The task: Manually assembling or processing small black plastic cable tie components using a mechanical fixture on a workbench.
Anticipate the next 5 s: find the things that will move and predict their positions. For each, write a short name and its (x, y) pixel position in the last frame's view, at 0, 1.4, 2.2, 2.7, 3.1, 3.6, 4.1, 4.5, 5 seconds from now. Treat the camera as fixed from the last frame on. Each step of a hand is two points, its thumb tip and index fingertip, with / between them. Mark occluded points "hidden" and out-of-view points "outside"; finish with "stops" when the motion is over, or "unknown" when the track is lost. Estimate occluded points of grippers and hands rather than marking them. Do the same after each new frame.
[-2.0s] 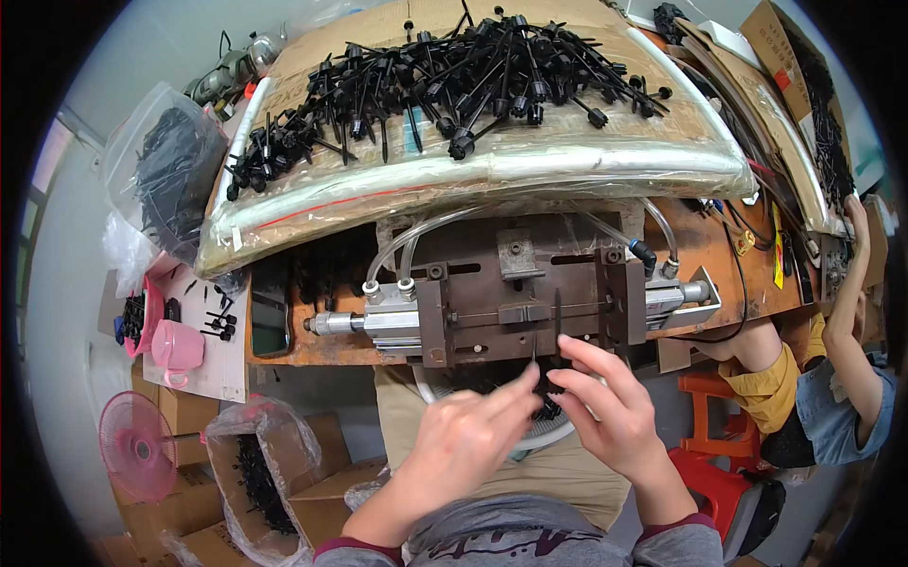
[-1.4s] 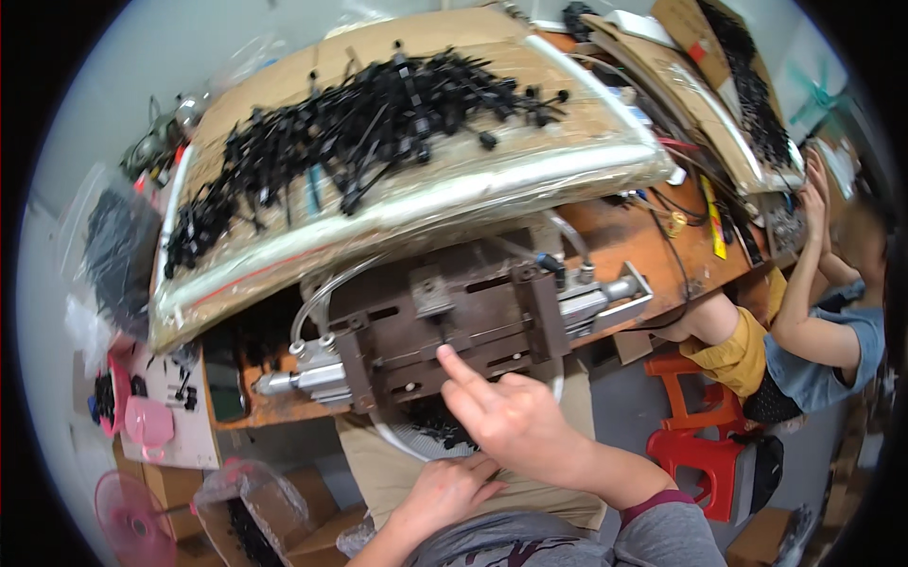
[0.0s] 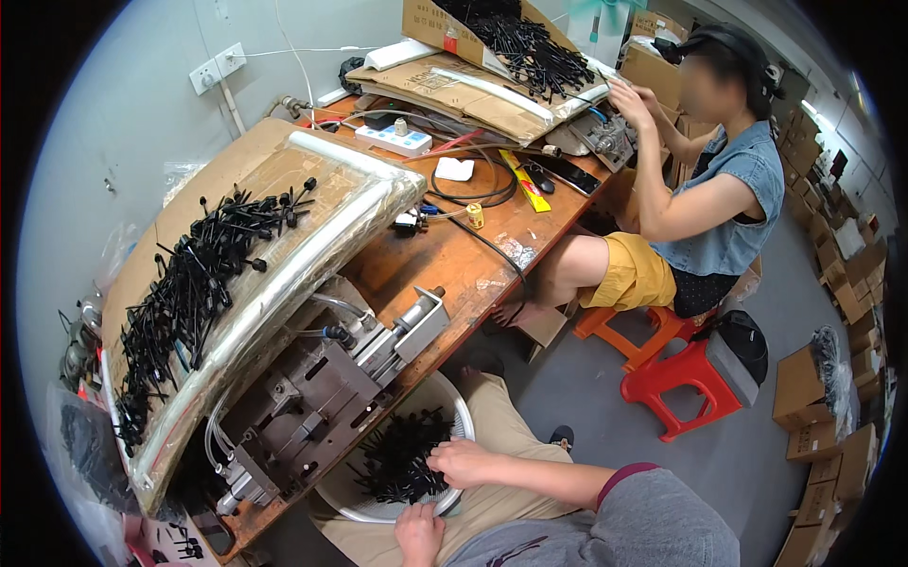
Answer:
black plastic tie pin: hidden hidden (217, 413) (313, 438) (332, 438) (317, 424) (314, 415) stops
black plastic tie pin: hidden hidden hidden hidden hidden hidden hidden (224, 323) (252, 264)
left hand: (438, 520)/(434, 508) (208, 366)/(189, 344) (253, 446)/(226, 426) (355, 486)/(334, 470) (369, 483)/(352, 468) (363, 469)/(344, 456) (356, 461)/(340, 450) stops
right hand: (449, 474)/(438, 469) (435, 492)/(420, 486) (373, 470)/(353, 469) (228, 266)/(208, 267) (214, 300)/(197, 303) (214, 306)/(196, 312) (226, 301)/(198, 311) (223, 304)/(211, 304) (239, 223)/(238, 214)

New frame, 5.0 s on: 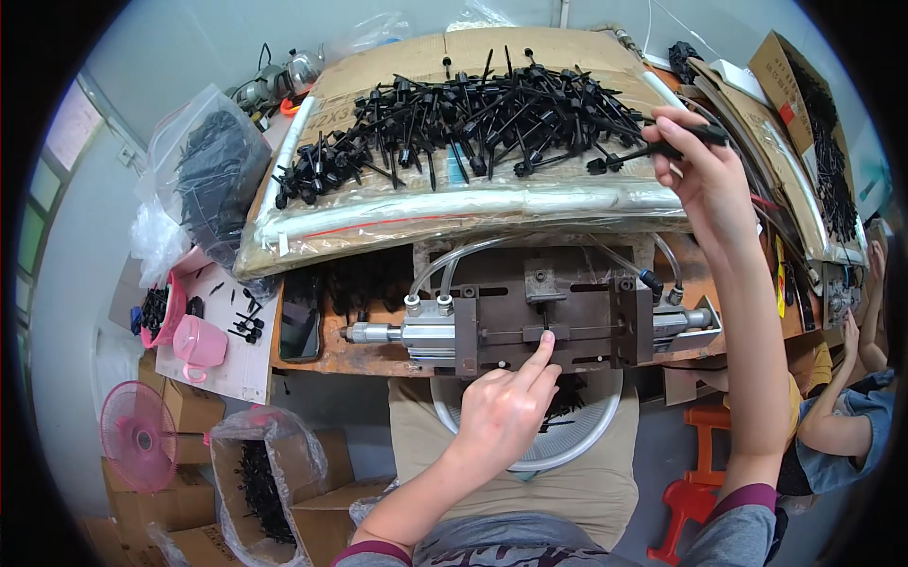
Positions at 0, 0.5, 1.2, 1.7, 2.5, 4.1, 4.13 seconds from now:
black plastic tie pin: (627, 157) (570, 361) (545, 337) (546, 327) (554, 354) hidden hidden
black plastic tie pin: hidden (602, 330) (619, 347) (630, 354) (576, 397) (549, 333) (550, 332)
black plastic tie pin: (684, 130) (664, 312) (673, 366) (675, 388) (641, 405) (637, 394) (637, 392)
left hand: (548, 393)/(548, 378) (539, 396)/(528, 326) (542, 403)/(548, 381) (547, 392)/(550, 372) (548, 419)/(559, 395) (544, 400)/(546, 381) (544, 399)/(546, 380)
right hand: (668, 123)/(652, 110) (652, 308)/(636, 297) (660, 364)/(657, 347) (659, 385)/(660, 364) (616, 399)/(627, 381) (585, 425)/(618, 388) (585, 427)/(619, 389)

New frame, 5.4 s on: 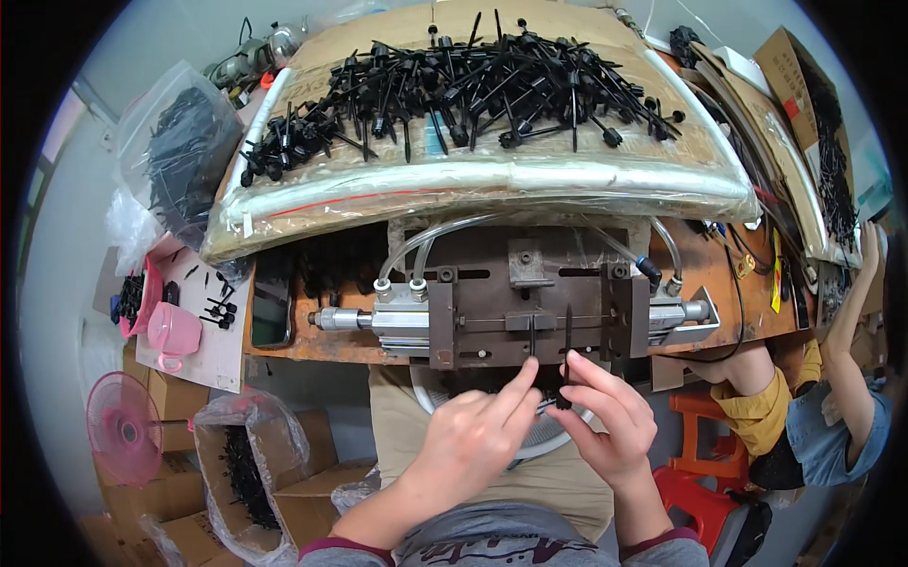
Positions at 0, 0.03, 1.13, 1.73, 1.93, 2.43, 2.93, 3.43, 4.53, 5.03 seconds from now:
black plastic tie pin: (566, 359) (564, 354) (530, 320) hidden hidden hidden hidden hidden hidden hidden
black plastic tie pin: hidden hidden hidden hidden hidden hidden hidden (553, 79) (570, 148) (570, 148)
black plastic tie pin: hidden hidden hidden hidden hidden hidden hidden hidden (552, 393) (530, 319)
black plastic tie pin: hidden hidden hidden hidden hidden hidden (619, 32) (626, 64) (615, 302) (660, 361)
left hand: (528, 414)/(528, 390) (529, 427)/(527, 401) (519, 454)/(532, 440) (484, 456)/(497, 443) (486, 457)/(501, 442) (492, 454)/(511, 444) (502, 457)/(520, 439) (512, 448)/(530, 436) (533, 444)/(538, 404) (527, 388)/(530, 368)
right hand: (552, 411)/(568, 392) (552, 406)/(566, 388) (531, 392)/(537, 378) (529, 122)/(514, 111) (507, 105)/(486, 100) (514, 113)/(501, 101) (600, 32)/(595, 27) (602, 60)/(593, 63) (622, 296)/(609, 292) (632, 348)/(643, 331)

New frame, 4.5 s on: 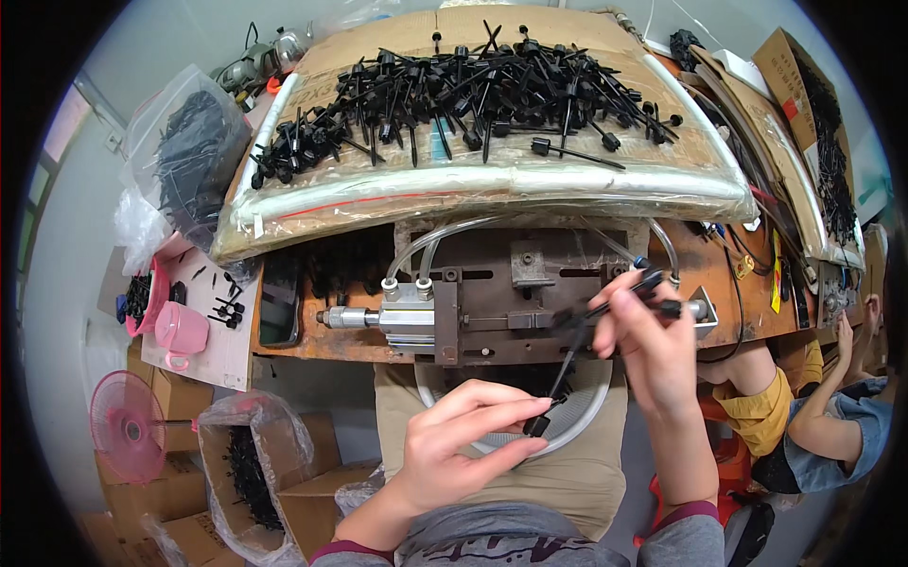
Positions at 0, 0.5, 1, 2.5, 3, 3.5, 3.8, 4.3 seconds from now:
black plastic tie pin: (556, 388) (535, 319) (534, 314) hidden hidden hidden hidden hidden
black plastic tie pin: (617, 301) (660, 357) (605, 373) (534, 312) (537, 366) hidden hidden hidden
black plastic tie pin: hidden (671, 378) (630, 402) (600, 407) (591, 391) (533, 316) (533, 312) (537, 324)
black plastic tie pin: hidden (651, 305) (649, 350) (629, 384) (624, 373) (646, 373) (642, 370) (581, 363)
left hand: (537, 439)/(542, 399) (531, 386)/(535, 366) (536, 382)/(537, 363) (538, 384)/(537, 360) (552, 445)/(567, 423) (526, 388)/(528, 373) (531, 384)/(531, 370) (529, 402)/(532, 383)
right hand: (624, 295)/(612, 291) (634, 346)/(644, 329) (601, 388)/(605, 372) (609, 387)/(599, 357) (602, 373)/(592, 343) (664, 397)/(625, 335) (657, 407)/(640, 333) (567, 409)/(577, 389)

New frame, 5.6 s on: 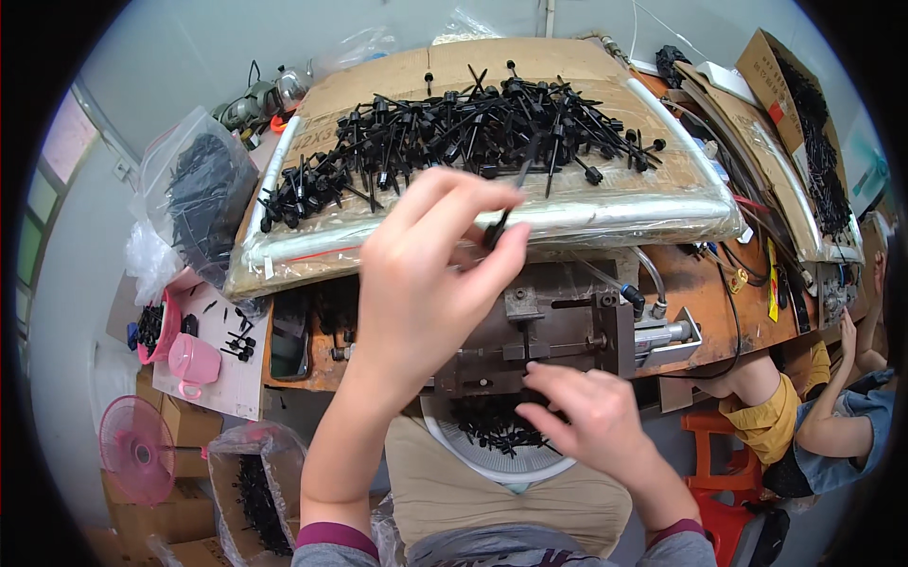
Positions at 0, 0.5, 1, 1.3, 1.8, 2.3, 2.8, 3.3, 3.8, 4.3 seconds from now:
black plastic tie pin: (511, 201) (518, 355) (525, 365) (528, 362) (526, 352) (526, 340) (526, 340) (527, 338) hidden hidden
black plastic tie pin: hidden hidden hidden hidden hidden hidden hidden hidden (543, 401) (525, 355)
black plastic tie pin: hidden hidden hidden hidden hidden hidden (534, 92) (625, 69) (598, 326) (642, 351)
black plastic tie pin: hidden hidden hidden hidden hidden hidden hidden (643, 67) (600, 342) (657, 347)
left hand: (513, 229)/(511, 210) (515, 424)/(524, 395) (534, 433)/(541, 408) (530, 428)/(536, 404) (532, 418)/(535, 397) (528, 405)/(530, 388) (528, 405)/(529, 391) (530, 408)/(532, 392) (534, 443)/(526, 399) (530, 424)/(530, 402)
right hand: (536, 401)/(544, 381) (535, 101)/(546, 86) (521, 127)/(534, 100) (536, 137)/(544, 116) (546, 135)/(555, 121) (556, 149)/(551, 123) (542, 121)/(539, 93) (603, 79)/(599, 79) (572, 351)/(571, 342) (624, 346)/(620, 333)

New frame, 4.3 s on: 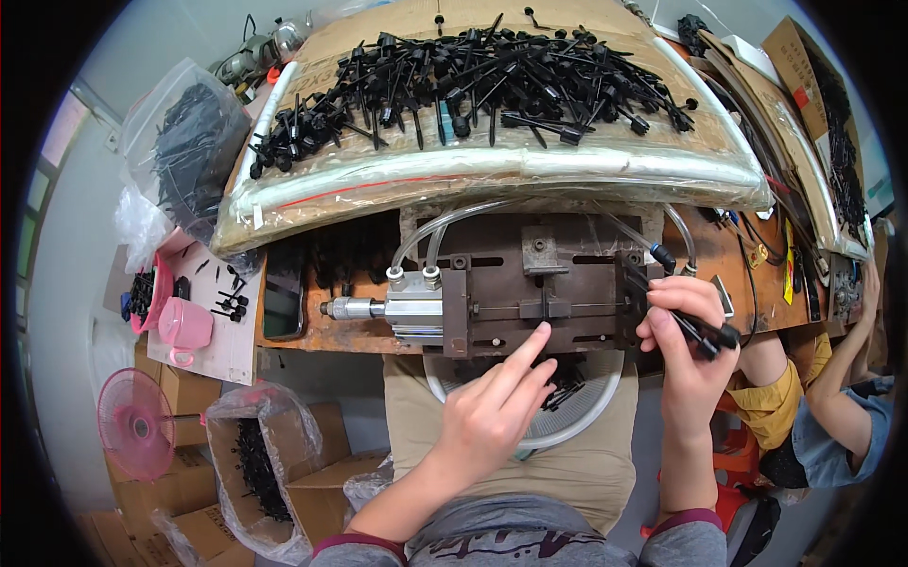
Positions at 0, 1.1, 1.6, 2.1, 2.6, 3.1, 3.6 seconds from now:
black plastic tie pin: (678, 320) (596, 413) (544, 315) (546, 303) (547, 323) hidden hidden
black plastic tie pin: (692, 318) (608, 352) (628, 373) (618, 398) (600, 401) (546, 311) (543, 305)
black plastic tie pin: hidden hidden (625, 339) (642, 353) (627, 364) (649, 360) (600, 364)
left hand: (545, 391)/(548, 367) (586, 456)/(596, 411) (544, 385)/(547, 364) (542, 375)/(545, 354) (578, 445)/(593, 407) (542, 382)/(547, 358) (542, 376)/(546, 353)
right hand: (657, 313)/(654, 298) (594, 388)/(601, 370) (614, 378)/(618, 355) (611, 386)/(627, 383) (598, 393)/(607, 392) (614, 402)/(634, 359) (584, 400)/(595, 384)

